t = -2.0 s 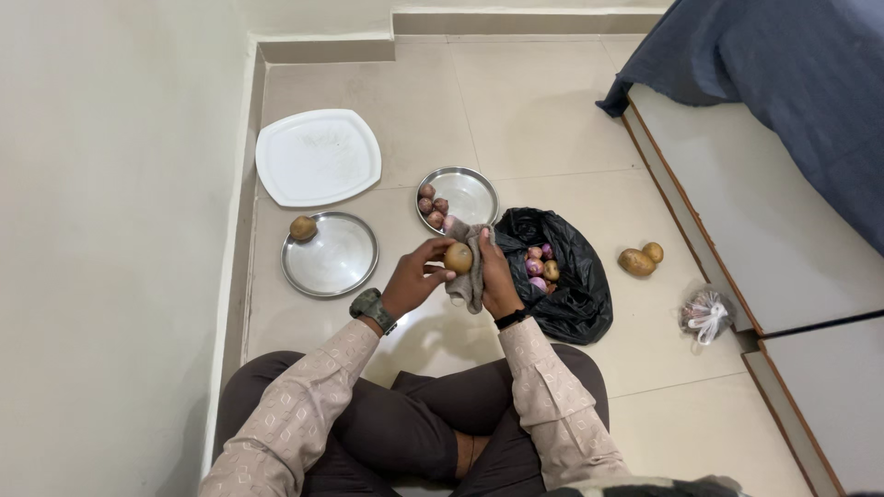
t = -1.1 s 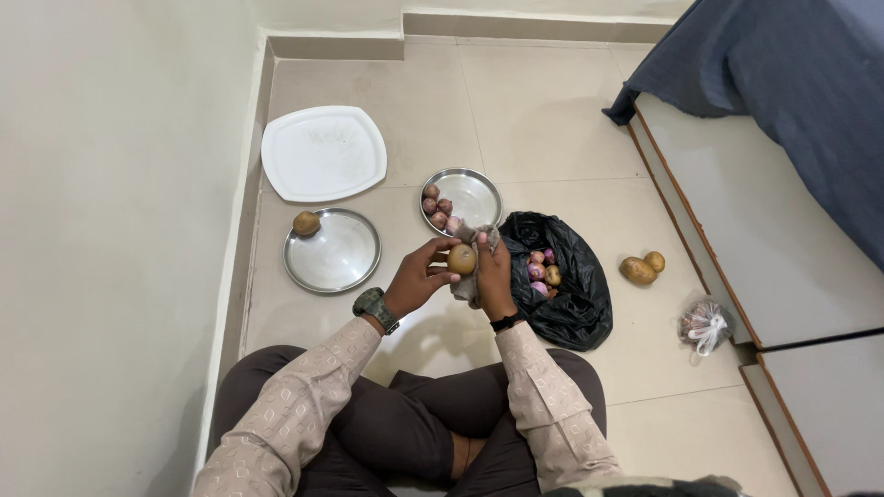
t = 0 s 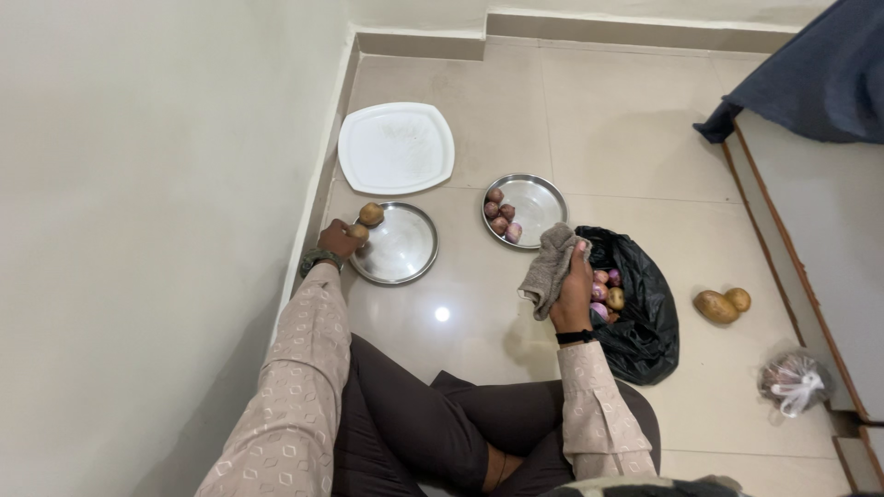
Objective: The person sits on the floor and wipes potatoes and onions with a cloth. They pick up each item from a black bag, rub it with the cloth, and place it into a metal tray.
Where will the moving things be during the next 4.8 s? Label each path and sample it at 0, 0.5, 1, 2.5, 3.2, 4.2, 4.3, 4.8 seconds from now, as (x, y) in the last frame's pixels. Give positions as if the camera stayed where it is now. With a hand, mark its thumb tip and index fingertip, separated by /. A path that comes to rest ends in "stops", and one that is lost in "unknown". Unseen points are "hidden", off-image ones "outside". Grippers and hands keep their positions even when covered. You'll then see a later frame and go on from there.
grey wiping cloth: (548, 268) (561, 261) (702, 295) (734, 300) (582, 267) (535, 281) (527, 274) (528, 287)
purple onion: (598, 291) (598, 291) (598, 291) (605, 276) (508, 254) (523, 270) stops
left hand: (366, 242)/(347, 230) (355, 231)/(337, 208) (415, 217)/(410, 193) (606, 277)/(602, 268) (490, 251)/(505, 252) (519, 278)/(521, 257) stops
right hand: (585, 244)/(561, 235) (601, 239)/(576, 229) (762, 310)/(746, 279) (794, 320)/(778, 287) (639, 259)/(602, 236) (567, 252)/(540, 245) (553, 258)/(534, 248) (565, 248)/(532, 245)

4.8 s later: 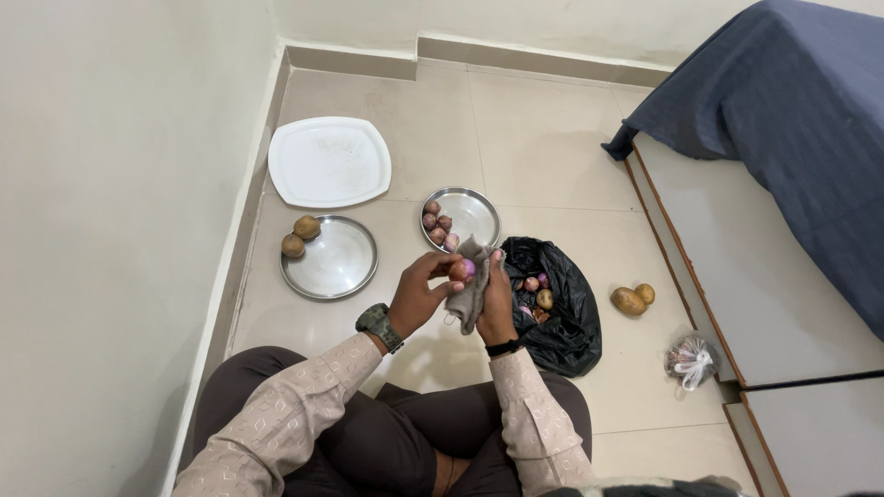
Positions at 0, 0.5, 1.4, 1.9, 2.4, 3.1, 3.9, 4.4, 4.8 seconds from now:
grey wiping cloth: (470, 290) (470, 292) (479, 276) (460, 271) (467, 269) (494, 271) (468, 284) (459, 274) (455, 267)
purple onion: (463, 272) (472, 278) (456, 258) (447, 247) (452, 267) (438, 243) (454, 269) (447, 263) (444, 261)
left hand: (464, 286)/(461, 257) (472, 295)/(465, 242) (454, 266)/(451, 233) (439, 250)/(444, 239) (454, 270)/(458, 254) (441, 259)/(430, 225) (460, 282)/(456, 256) (453, 277)/(446, 248) (450, 274)/(446, 248)
right hand: (501, 251)/(472, 250) (499, 252)/(474, 253) (518, 254)/(490, 245) (478, 264)/(476, 240) (472, 267)/(472, 250) (520, 252)/(507, 244) (478, 256)/(468, 252) (461, 256)/(455, 247) (458, 261)/(457, 243)

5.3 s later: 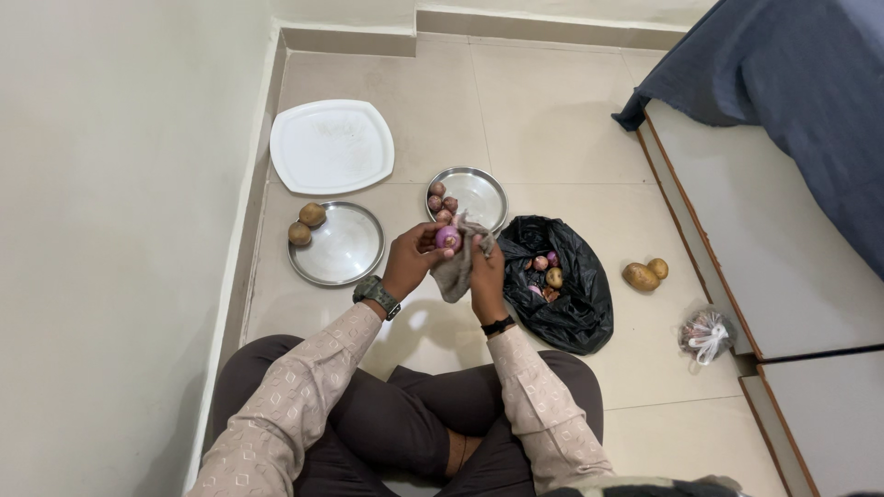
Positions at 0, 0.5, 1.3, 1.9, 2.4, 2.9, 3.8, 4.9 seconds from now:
grey wiping cloth: (459, 265) (457, 271) (469, 270) (471, 262) (482, 258) (472, 252) (464, 263) (466, 266)
purple onion: (447, 239) (452, 248) (459, 250) (457, 251) (455, 252) (457, 261) (449, 253) (453, 259)
left hand: (452, 253)/(446, 227) (459, 261)/(452, 237) (461, 264)/(456, 237) (460, 268)/(454, 243) (454, 261)/(450, 236) (459, 264)/(459, 248) (442, 245)/(441, 254) (449, 256)/(443, 253)
right hand: (476, 235)/(464, 229) (472, 237)/(461, 235) (493, 238)/(478, 233) (488, 240)/(474, 235) (509, 240)/(495, 231) (475, 241)/(470, 240) stops

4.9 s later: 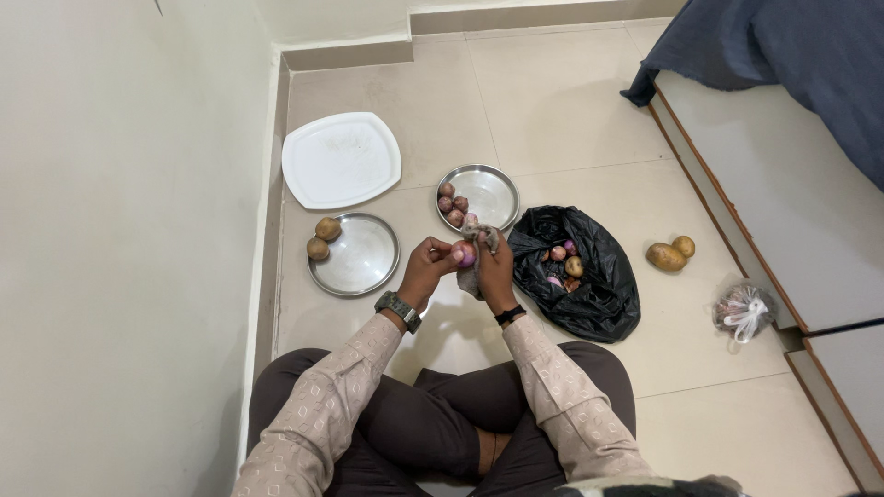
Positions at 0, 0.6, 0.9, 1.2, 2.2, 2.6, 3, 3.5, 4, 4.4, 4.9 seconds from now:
grey wiping cloth: (477, 260) (465, 247) (476, 258) (464, 249) (476, 264) (478, 270) (462, 248) (452, 251) (449, 254) (450, 252) (447, 261)
purple onion: (463, 254) (456, 252) (462, 254) (459, 255) (465, 252) (467, 249) (448, 243) (439, 246) (434, 245) (436, 241) (439, 235)
left hand: (458, 251)/(453, 249) (452, 244)/(458, 249) (457, 249)/(463, 250) (456, 251)/(460, 247) (469, 262)/(464, 238) (464, 257)/(463, 236) (442, 241)/(453, 241) (434, 241)/(444, 241) (428, 241)/(439, 235) (429, 238)/(441, 233) (428, 232)/(441, 226)
right hand: (481, 233)/(472, 232) (461, 248)/(464, 231) (480, 235)/(473, 232) (466, 244)/(462, 236) (489, 232)/(479, 233) (493, 230)/(478, 230) (459, 254)/(461, 226) (454, 264)/(448, 230) (451, 272)/(440, 238) (449, 273)/(446, 238) (445, 277)/(443, 250)

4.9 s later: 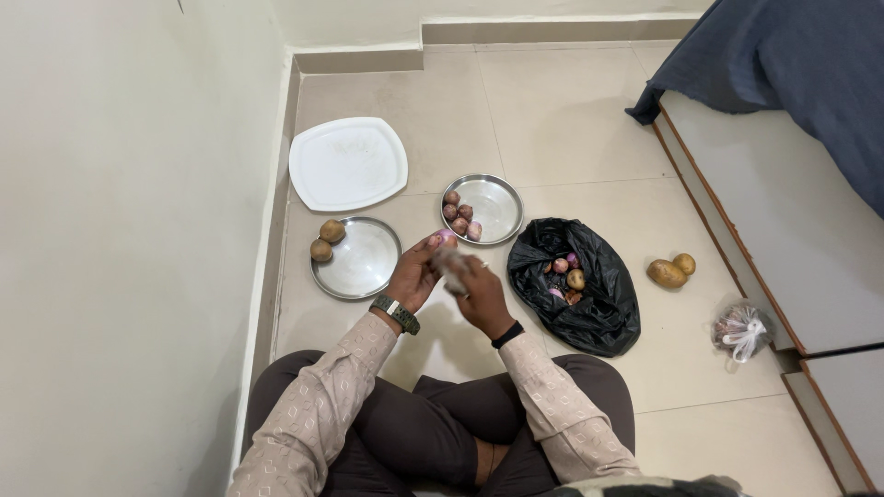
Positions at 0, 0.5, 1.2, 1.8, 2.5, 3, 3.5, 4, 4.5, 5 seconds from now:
grey wiping cloth: (452, 268) (446, 279) (470, 254) (458, 263) (477, 256) (472, 250) (470, 255) (467, 257) (471, 272) (469, 284)
left hand: (433, 238)/(447, 233) (425, 234)/(444, 238) (442, 244)/(447, 243) (440, 244)/(443, 241) (444, 246)/(455, 236) (441, 245)/(452, 237) (452, 245)/(457, 223) (456, 256)/(445, 208) (458, 262)/(462, 224) (460, 262)/(459, 227)
right hand: (449, 284)/(449, 257) (450, 294)/(438, 268) (468, 259)/(472, 229) (457, 280)/(452, 248) (482, 248)/(479, 227) (468, 259)/(471, 229) (466, 261)/(469, 237) (467, 261)/(467, 240) (477, 248)/(467, 240) (480, 242)/(463, 245)

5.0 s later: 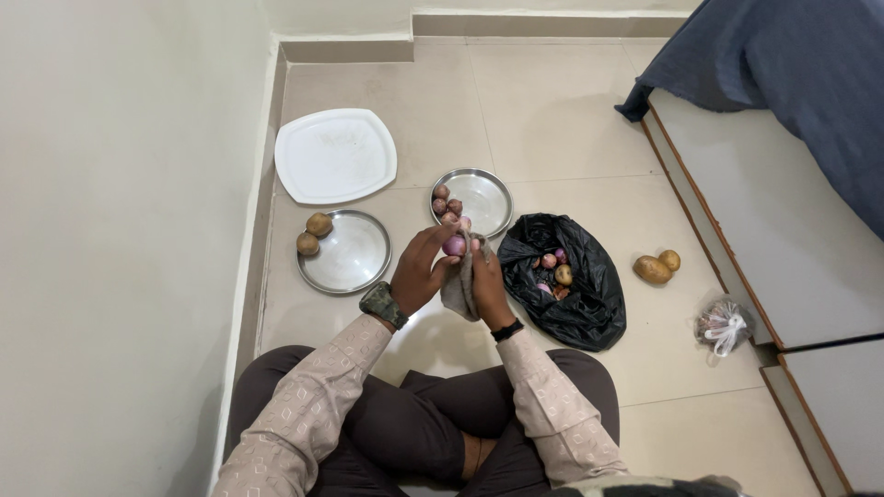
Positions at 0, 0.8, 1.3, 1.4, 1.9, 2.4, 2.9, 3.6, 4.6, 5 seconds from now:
grey wiping cloth: (463, 282) (467, 265) (466, 275) (464, 261) (465, 259) (463, 257) (463, 258) (465, 276) (468, 278) (467, 259)
left hand: (455, 259)/(455, 224) (457, 255)/(449, 232) (457, 253)/(451, 237) (456, 252)/(452, 240) (454, 253)/(454, 235) (455, 252)/(455, 241) (455, 253)/(453, 245) (454, 255)/(451, 245) (456, 253)/(459, 246) (456, 253)/(462, 251)
right hand: (475, 239)/(457, 242) (469, 249)/(466, 232) (474, 243)/(462, 234) (462, 250)/(466, 230) (462, 251)/(464, 230) (459, 252)/(466, 230) (461, 249)/(464, 231) (471, 240)/(459, 243) (484, 237)/(470, 237) (471, 247)/(468, 237)

